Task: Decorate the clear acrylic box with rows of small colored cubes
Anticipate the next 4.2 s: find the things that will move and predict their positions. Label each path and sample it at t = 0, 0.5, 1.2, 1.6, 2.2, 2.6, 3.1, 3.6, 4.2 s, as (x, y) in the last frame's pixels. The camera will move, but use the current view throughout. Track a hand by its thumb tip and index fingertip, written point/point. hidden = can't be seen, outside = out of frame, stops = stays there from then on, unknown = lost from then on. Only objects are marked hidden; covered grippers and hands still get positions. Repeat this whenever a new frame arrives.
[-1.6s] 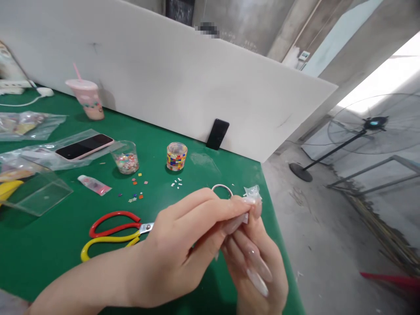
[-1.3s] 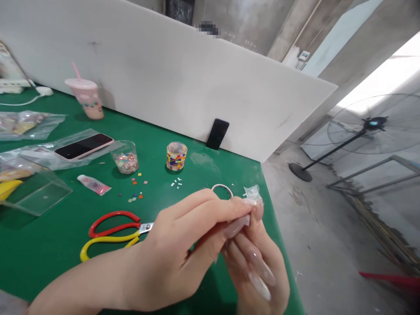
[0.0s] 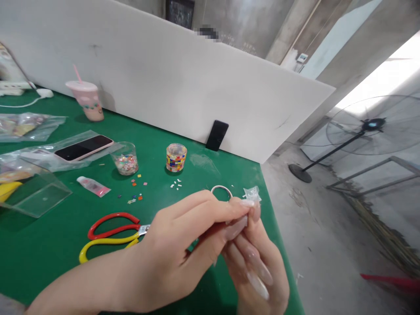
left hand: (227, 225)/(252, 224) (225, 220)/(249, 218) (222, 219)/(247, 218) (219, 220)/(244, 218) (227, 218)/(244, 218) (224, 226)/(241, 223) (221, 220)/(242, 218) (223, 227)/(245, 225) (216, 225)/(244, 224)
right hand: (251, 199)/(238, 230) (250, 201)/(246, 229) (249, 199)/(239, 228) (248, 198)/(242, 228) (247, 199)/(240, 224) (253, 203)/(237, 238) (252, 204)/(241, 236) (251, 202)/(242, 233) (250, 203)/(245, 239)

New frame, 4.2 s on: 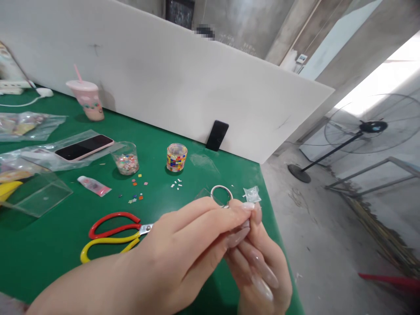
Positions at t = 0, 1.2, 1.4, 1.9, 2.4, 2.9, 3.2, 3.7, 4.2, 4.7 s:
small orange cube with adhesive backing: (246, 224) hidden hidden hidden hidden hidden hidden (242, 198) (249, 199) (240, 202)
left hand: (218, 224)/(246, 223) (205, 223)/(230, 208) (201, 225)/(226, 221) (204, 219)/(217, 231) (201, 216)/(213, 232) (207, 210)/(206, 233) (205, 209)/(212, 224) (171, 180)/(166, 192) (170, 190)/(167, 187) (180, 187)/(177, 183)
right hand: (253, 202)/(248, 237) (239, 197)/(232, 205) (231, 198)/(229, 206) (234, 200)/(226, 207) (227, 196)/(221, 215) (225, 196)/(218, 215) (223, 194)/(220, 220) (235, 186)/(233, 206) (257, 186)/(239, 203) (242, 188)/(230, 200)

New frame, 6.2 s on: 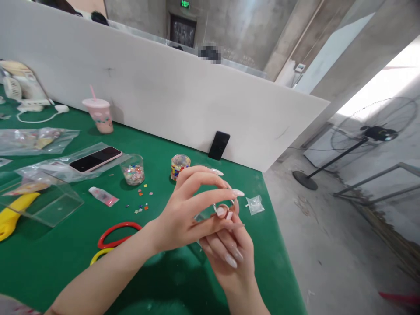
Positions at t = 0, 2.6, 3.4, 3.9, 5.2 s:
clear acrylic box with rows of colored cubes: (202, 229) (202, 229) (210, 224) (218, 243) (205, 259)
small orange cube with adhesive backing: (229, 215) (164, 189) hidden hidden hidden
left hand: (229, 211)/(233, 198) (176, 188)/(175, 194) (201, 209)/(190, 217) (192, 221)/(189, 235) (189, 245)/(172, 240)
right hand: (227, 203)/(219, 218) (219, 288)/(199, 271) (216, 202)/(217, 194) (229, 183)/(217, 184) (194, 195)/(196, 208)

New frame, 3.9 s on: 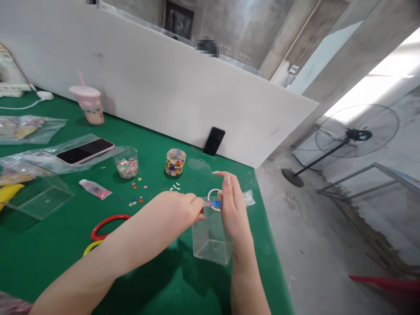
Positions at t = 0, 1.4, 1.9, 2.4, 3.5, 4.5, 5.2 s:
clear acrylic box with rows of colored cubes: (213, 231) (200, 246) (200, 247) (207, 236) (216, 241) (219, 238) (224, 245)
small orange cube with adhesive backing: hidden hidden hidden (208, 213) (217, 217) (222, 215) (228, 220)
left hand: (187, 211)/(185, 224) (185, 234)/(169, 228) (196, 231)/(172, 217) (212, 216)/(214, 210) (229, 227)/(223, 214) (224, 206)/(229, 212) (231, 225)/(239, 217)
right hand: (225, 175)/(213, 177) (190, 186)/(192, 199) (190, 185)/(193, 199) unknown

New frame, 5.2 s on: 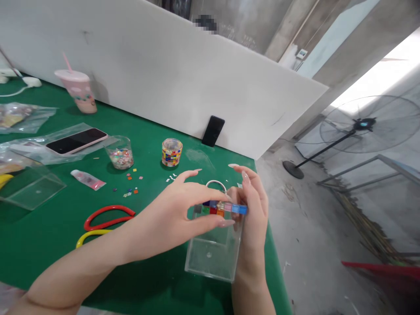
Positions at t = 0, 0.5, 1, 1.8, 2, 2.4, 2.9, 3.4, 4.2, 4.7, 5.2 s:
small orange cube with adhesive backing: (220, 213) (219, 216) (217, 216) (214, 216) (213, 217) (216, 216) (214, 216) (214, 218) (219, 215) stops
left hand: (224, 219)/(233, 210) (220, 216)/(229, 215) (220, 217)/(216, 223) (229, 216)/(215, 223) (227, 236)/(216, 224) (229, 234)/(228, 216) (218, 218)/(227, 220) (225, 223)/(219, 226) (222, 221)/(217, 226) (223, 223)/(225, 211) (227, 213)/(221, 212)
right hand: (242, 171)/(231, 171) (243, 172)/(230, 173) (237, 173)/(224, 173) (235, 171)/(222, 172) (236, 172)/(222, 173) (235, 170)/(223, 171) (234, 171)/(222, 172) (234, 170)/(221, 171) (229, 170)/(218, 170) (242, 168)/(226, 169) (238, 169)/(223, 169)

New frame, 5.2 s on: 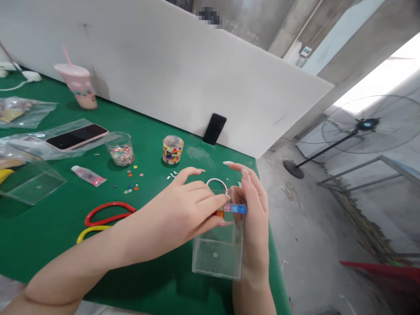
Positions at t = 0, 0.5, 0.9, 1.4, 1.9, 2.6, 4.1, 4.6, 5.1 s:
clear acrylic box with rows of colored cubes: (219, 238) (219, 236) (219, 236) (219, 236) (221, 241) (230, 239) (245, 234) stops
small orange cube with adhesive backing: (220, 214) (222, 213) (222, 213) (222, 212) (223, 217) (236, 212) (253, 206) (251, 207) (250, 206)
left hand: (229, 211)/(222, 211) (229, 210)/(225, 204) (229, 210)/(224, 205) (228, 212)/(224, 205) (234, 215)/(222, 219) (218, 227)/(236, 207) (233, 206)/(241, 205) (244, 211)/(242, 202) (240, 207)/(241, 202)
right hand: (241, 168)/(225, 167) (242, 169)/(227, 169) (242, 168)/(227, 167) (242, 168)/(227, 168) (246, 169)/(227, 169) (260, 168)/(244, 166) (287, 178)/(275, 171) (284, 179)/(273, 171) (282, 177)/(272, 172)

